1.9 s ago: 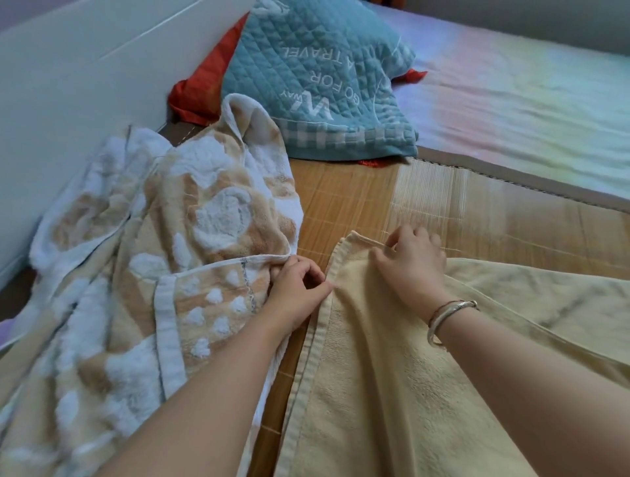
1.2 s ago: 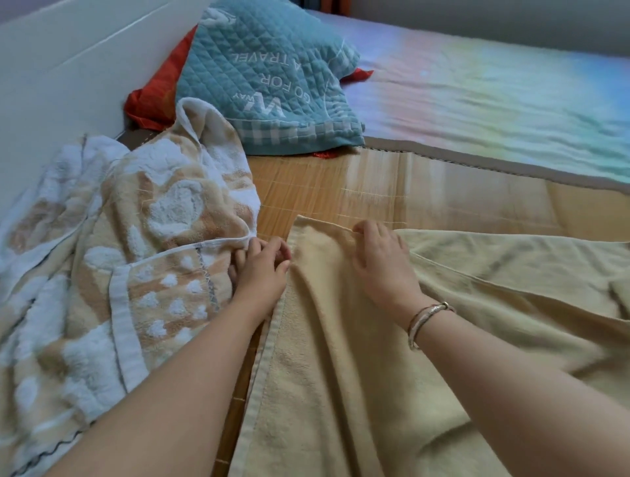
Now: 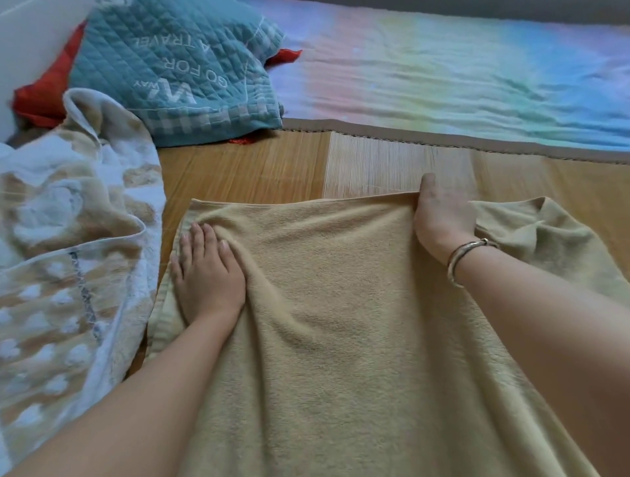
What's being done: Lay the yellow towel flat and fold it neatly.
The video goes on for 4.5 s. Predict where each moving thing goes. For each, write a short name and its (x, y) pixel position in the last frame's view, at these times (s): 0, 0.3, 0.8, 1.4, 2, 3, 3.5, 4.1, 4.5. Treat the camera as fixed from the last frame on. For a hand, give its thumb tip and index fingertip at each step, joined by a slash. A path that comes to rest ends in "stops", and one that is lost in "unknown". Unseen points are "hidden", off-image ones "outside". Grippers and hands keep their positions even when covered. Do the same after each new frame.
yellow towel: (359, 354) (350, 341) (387, 366) (403, 365) (384, 351) (419, 362) (444, 384) outside outside
left hand: (223, 242)/(200, 221) (237, 243)/(210, 216) (390, 232)/(371, 202) (446, 246)/(423, 219) (443, 252)/(420, 223) (529, 270)/(514, 238) (610, 343)/(550, 288) outside outside
right hand: (438, 198)/(432, 182) (428, 198)/(422, 187) (537, 236)/(539, 217) outside (601, 228)/(599, 229) outside outside outside outside

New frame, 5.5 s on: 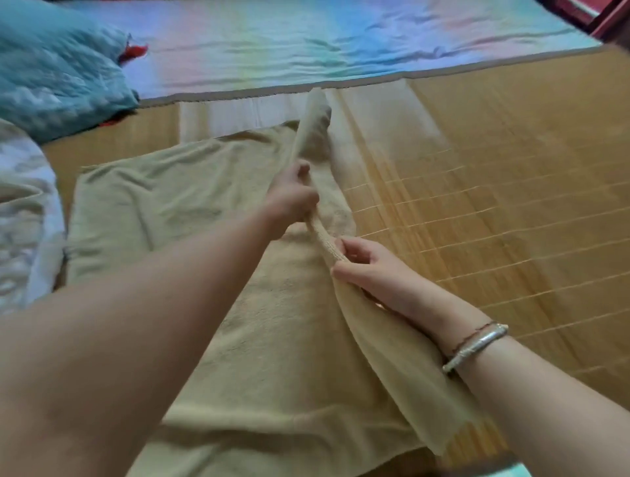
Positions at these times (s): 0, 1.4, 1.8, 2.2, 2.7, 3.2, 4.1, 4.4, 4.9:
yellow towel: (256, 295) (154, 349) (127, 368) (126, 378) (157, 360) (272, 327) (307, 294) (342, 274) (337, 278)
left hand: (309, 198)/(314, 163) outside outside outside outside (292, 474)/(284, 460) (258, 367)/(244, 333) (266, 334)/(264, 332) (179, 317)/(149, 287)
right hand: (328, 269)/(340, 272) (146, 445)/(148, 403) (133, 474)/(115, 439) (114, 468)/(122, 443) (245, 387)/(298, 358) (380, 303)/(391, 270) (325, 337)/(326, 291) (353, 289)/(356, 269) (280, 314)/(243, 282)

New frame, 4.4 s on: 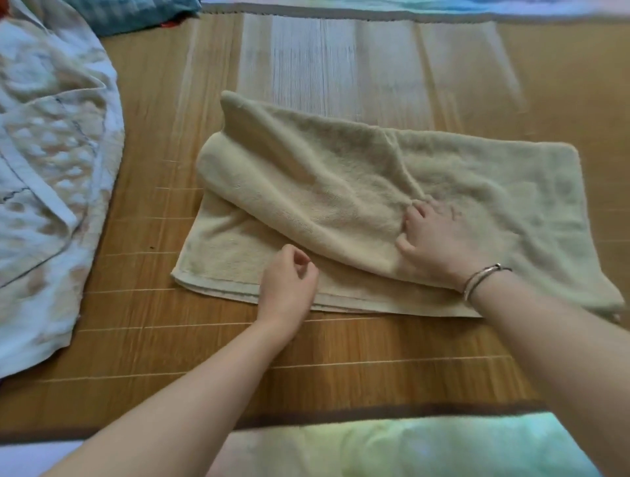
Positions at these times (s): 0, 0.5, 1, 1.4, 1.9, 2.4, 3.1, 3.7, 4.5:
yellow towel: (394, 216) (387, 219) (376, 220) (376, 215) (384, 227) (341, 248) (323, 247) (331, 325) (336, 301)
left hand: (311, 259)/(309, 257) (230, 229)/(203, 197) (225, 170)/(216, 170) (175, 198)/(170, 204) (203, 260)/(181, 252) (132, 299)/(85, 259) (253, 310)/(299, 267) (230, 324)/(234, 322) (432, 305)/(422, 261)
right hand: (399, 234)/(404, 217) (324, 245)/(293, 208) (320, 245)/(306, 201) (380, 272)/(351, 231) (371, 314)/(342, 258) (361, 336)/(334, 280) (446, 330)/(430, 278) (461, 342)/(452, 342) (522, 305)/(530, 301)

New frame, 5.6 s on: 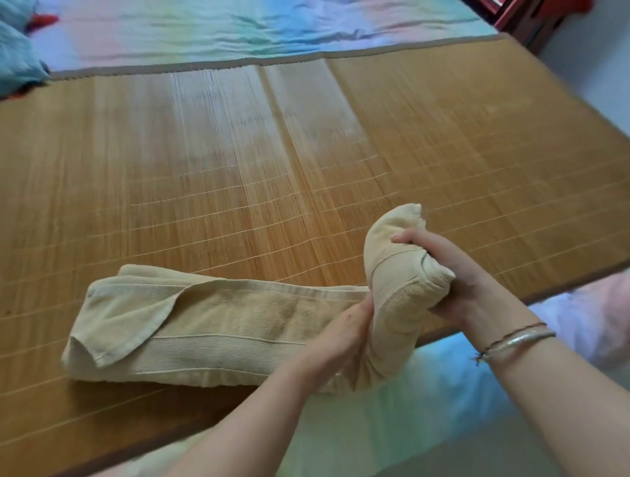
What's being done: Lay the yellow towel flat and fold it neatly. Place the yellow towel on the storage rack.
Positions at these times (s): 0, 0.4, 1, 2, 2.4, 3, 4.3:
yellow towel: (281, 325) (248, 323) (245, 310) (222, 320) (207, 324) hidden hidden
left hand: (380, 289)/(402, 294) (138, 340)/(146, 320) (84, 308)/(70, 289) (99, 288)/(79, 303) (66, 315)/(77, 320) unknown
right hand: (388, 238)/(378, 252) (239, 270)/(242, 274) (80, 280)/(133, 263) (177, 324)/(215, 279) (176, 329)/(210, 280) unknown

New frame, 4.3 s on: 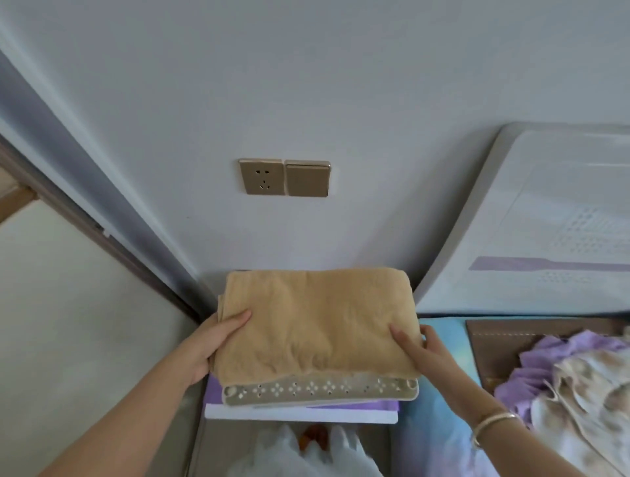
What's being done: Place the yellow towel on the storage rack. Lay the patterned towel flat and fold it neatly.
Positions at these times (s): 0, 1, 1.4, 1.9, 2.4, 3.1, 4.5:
yellow towel: (317, 325) (317, 342) (308, 322) (308, 322) (308, 322) (308, 322) hidden
white and tan patterned towel: (589, 408) (589, 408) (589, 408) (589, 408) (589, 408) outside outside
left hand: (257, 310)/(255, 311) (286, 336)/(272, 296) (394, 312)/(395, 286) (612, 416)/(605, 413) (579, 392)/(578, 388) outside unknown
right hand: (392, 326)/(404, 328) (350, 335)/(362, 298) (446, 328)/(461, 298) outside (593, 443)/(575, 430) outside unknown

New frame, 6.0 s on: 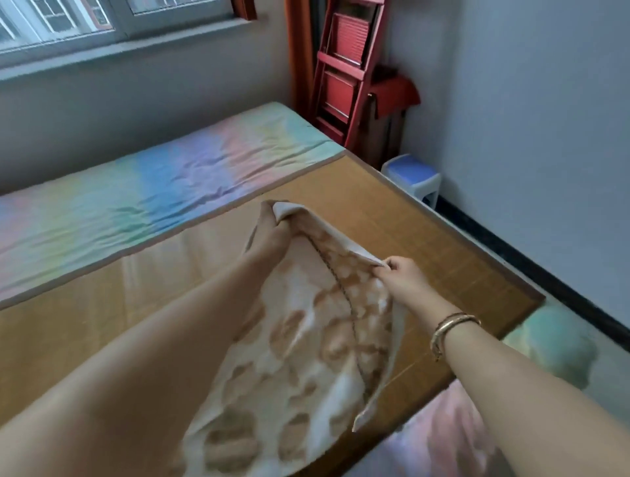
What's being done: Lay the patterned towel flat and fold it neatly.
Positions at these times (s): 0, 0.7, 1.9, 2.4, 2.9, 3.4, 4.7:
white and tan patterned towel: (285, 354) (348, 305) (225, 421) (211, 417) (188, 403) (175, 428) (82, 365)
left hand: (291, 216)/(286, 205) (332, 301)/(319, 272) outside outside outside outside outside
right hand: (374, 268)/(378, 276) (402, 291)/(395, 274) (225, 463)/(263, 440) (160, 457)/(166, 448) (17, 471)/outside (20, 454)/(9, 472) (18, 273)/(34, 265)

